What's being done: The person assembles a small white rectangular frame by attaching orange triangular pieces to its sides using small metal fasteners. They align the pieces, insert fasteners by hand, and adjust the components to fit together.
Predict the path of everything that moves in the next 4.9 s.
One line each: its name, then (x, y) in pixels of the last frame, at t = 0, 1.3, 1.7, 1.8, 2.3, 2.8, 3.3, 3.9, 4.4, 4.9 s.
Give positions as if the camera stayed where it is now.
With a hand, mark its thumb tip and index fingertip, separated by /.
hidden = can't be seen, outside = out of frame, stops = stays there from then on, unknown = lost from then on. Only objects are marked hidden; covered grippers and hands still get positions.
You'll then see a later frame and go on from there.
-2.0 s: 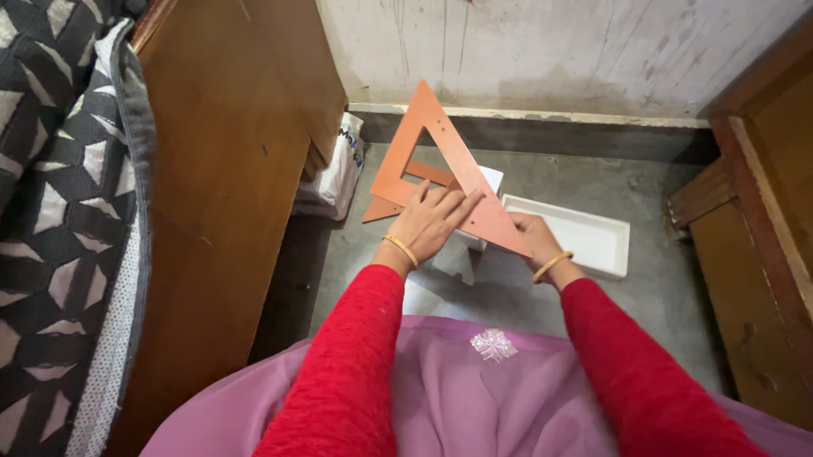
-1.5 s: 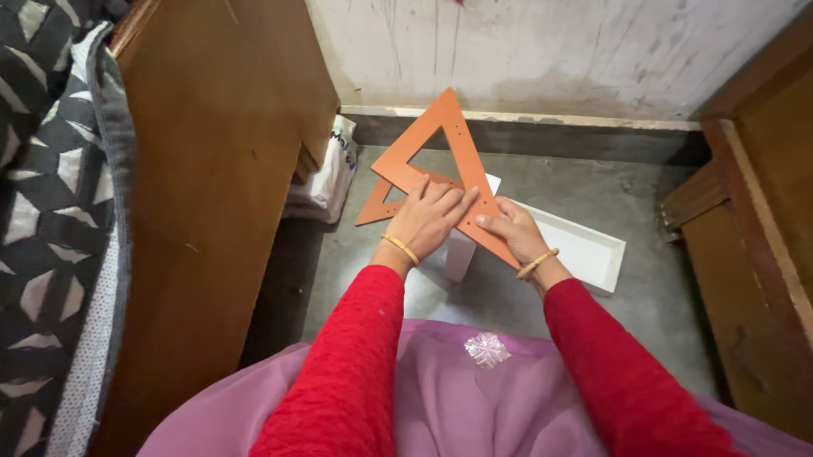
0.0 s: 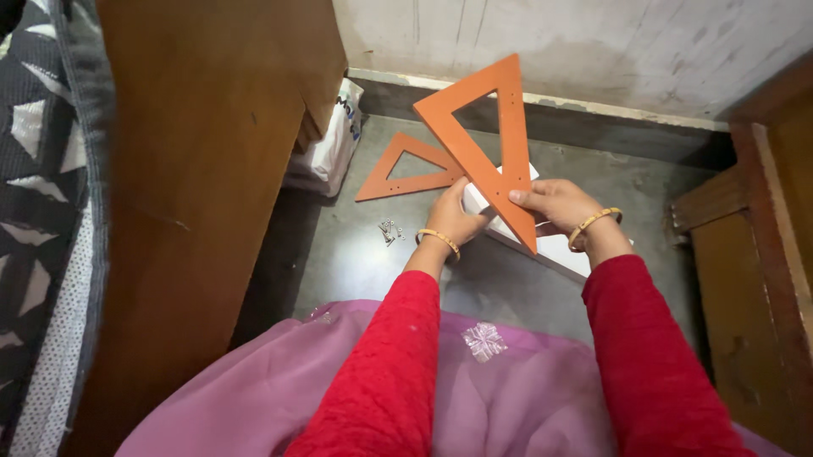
orange triangular piece: (485, 137) (464, 140) (469, 140) (471, 135) (485, 139) (485, 139) (483, 140) (489, 138) (493, 145) (494, 144)
white rectangular tray: (489, 209) (465, 214) (466, 227) (463, 226) (490, 212) (494, 202) (493, 196) (498, 201) (500, 218) (495, 222)
left hand: (497, 209)/(483, 179) (456, 203)/(444, 180) (461, 199)/(461, 165) (461, 199)/(467, 167) (465, 197)/(470, 168) (466, 193)/(468, 167) (465, 193)/(466, 168) (469, 192)/(470, 167) (471, 204)/(478, 180) (468, 209)/(476, 183)
right hand: (515, 191)/(510, 198) (477, 189)/(483, 213) (478, 187)/(486, 212) (487, 184)/(487, 209) (419, 275)/(418, 275) (388, 266)/(389, 258) (410, 247)/(410, 235) (426, 269)/(427, 264) (528, 205)/(522, 195) (508, 199)/(501, 199)

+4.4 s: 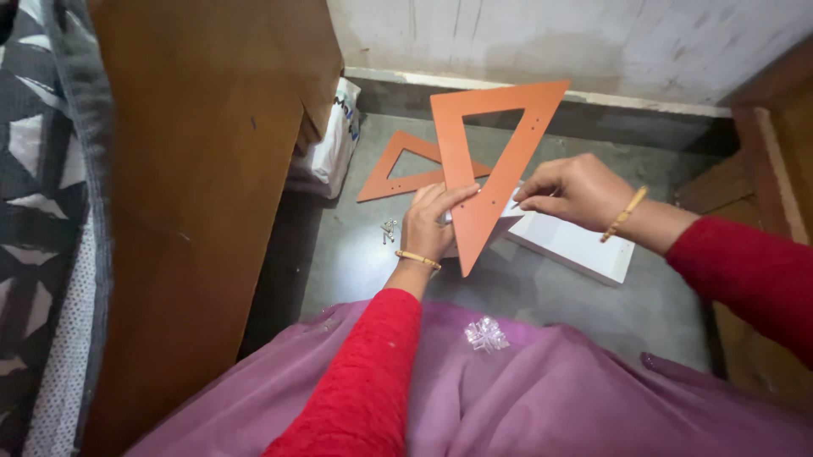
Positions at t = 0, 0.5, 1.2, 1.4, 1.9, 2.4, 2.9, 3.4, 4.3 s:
orange triangular piece: (489, 152) (490, 151) (492, 156) (493, 153) (482, 192) (475, 185) (492, 160) (497, 155) (469, 139)
white rectangular tray: (500, 223) (496, 228) (489, 235) (486, 237) (473, 237) (476, 236) stops
left hand: (471, 211)/(476, 187) (468, 216)/(475, 190) (460, 213)/(464, 177) (459, 212)/(460, 172) (454, 209)/(457, 166) (455, 203)/(458, 161) (463, 188)/(451, 157) (452, 195)/(443, 147) (468, 189)/(486, 167)
right hand: (527, 210)/(520, 200) (507, 205)/(500, 205) (491, 204)/(489, 204) (491, 202)/(489, 202) (502, 187)/(492, 182) (506, 181)/(496, 178) (492, 198)/(490, 194) (496, 192)/(493, 183) (513, 186)/(501, 167)

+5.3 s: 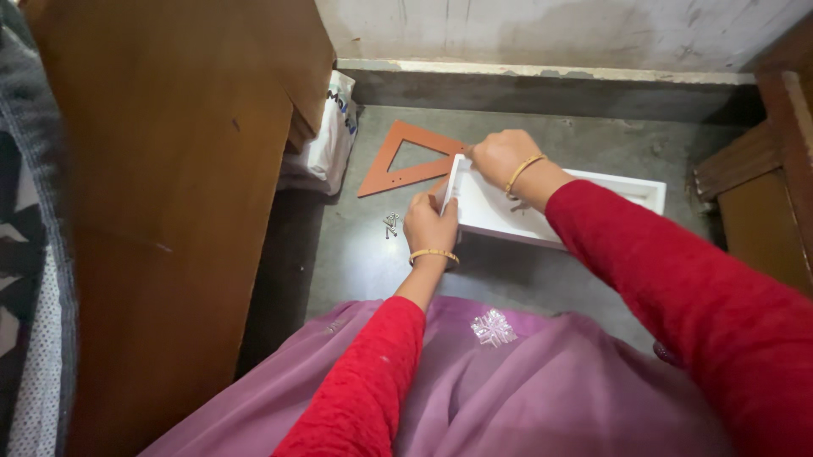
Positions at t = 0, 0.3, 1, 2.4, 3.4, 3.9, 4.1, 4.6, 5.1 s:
orange triangular piece: (441, 190) (438, 198) (447, 188) (445, 173) (440, 199) stops
left hand: (455, 200)/(437, 207) (451, 210)/(436, 193) (459, 211)/(444, 194) (451, 191)/(442, 175) (451, 213)/(439, 199) stops
right hand: (476, 165)/(476, 159) (470, 165)/(464, 164) (467, 180)/(473, 172) (427, 231)/(415, 231) (464, 197)/(465, 202) (463, 199)/(461, 202) stops

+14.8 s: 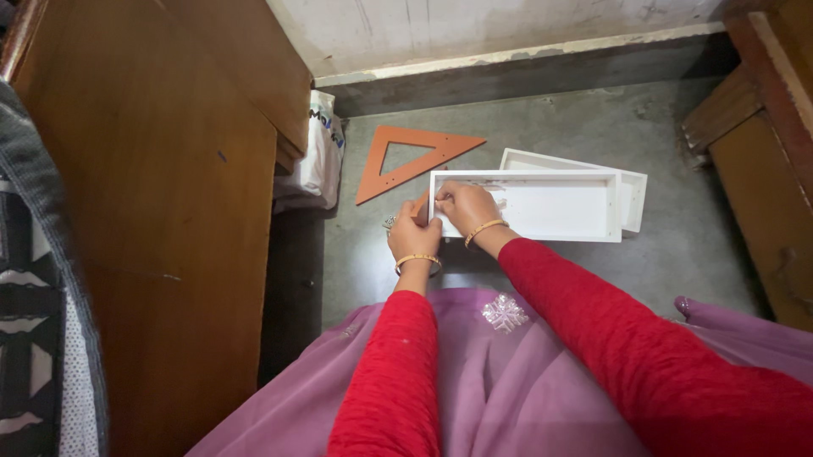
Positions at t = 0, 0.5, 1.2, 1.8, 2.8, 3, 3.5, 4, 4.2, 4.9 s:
orange triangular piece: (423, 206) (424, 205) (423, 207) (423, 207) (424, 205) (423, 206) (426, 206) (425, 195) (417, 169) (411, 108)
white rectangular tray: (526, 204) (527, 206) (526, 201) (528, 204) (529, 202) (527, 199) (527, 198) (502, 246) (491, 233) (452, 176)
small metal screw: (437, 199) (439, 200) (436, 202) (437, 201) (438, 201) (436, 201) (439, 201) (445, 182) (448, 172) (459, 139)
left hand: (435, 220)/(418, 206) (437, 221)/(422, 210) (435, 221)/(419, 208) (437, 220)/(421, 208) (437, 221)/(420, 208) (437, 221)/(421, 210) (439, 219)/(422, 209) (448, 210)/(446, 182) (449, 196)/(451, 164) (450, 175)/(417, 158)
right hand: (439, 203)/(442, 198) (438, 201)/(442, 199) (439, 209)/(442, 202) (438, 200)/(442, 206) (441, 201)/(442, 198) (438, 201)/(442, 200) (443, 194)/(440, 206) (454, 161)/(453, 181) (456, 155)/(452, 163) (469, 144)/(456, 140)

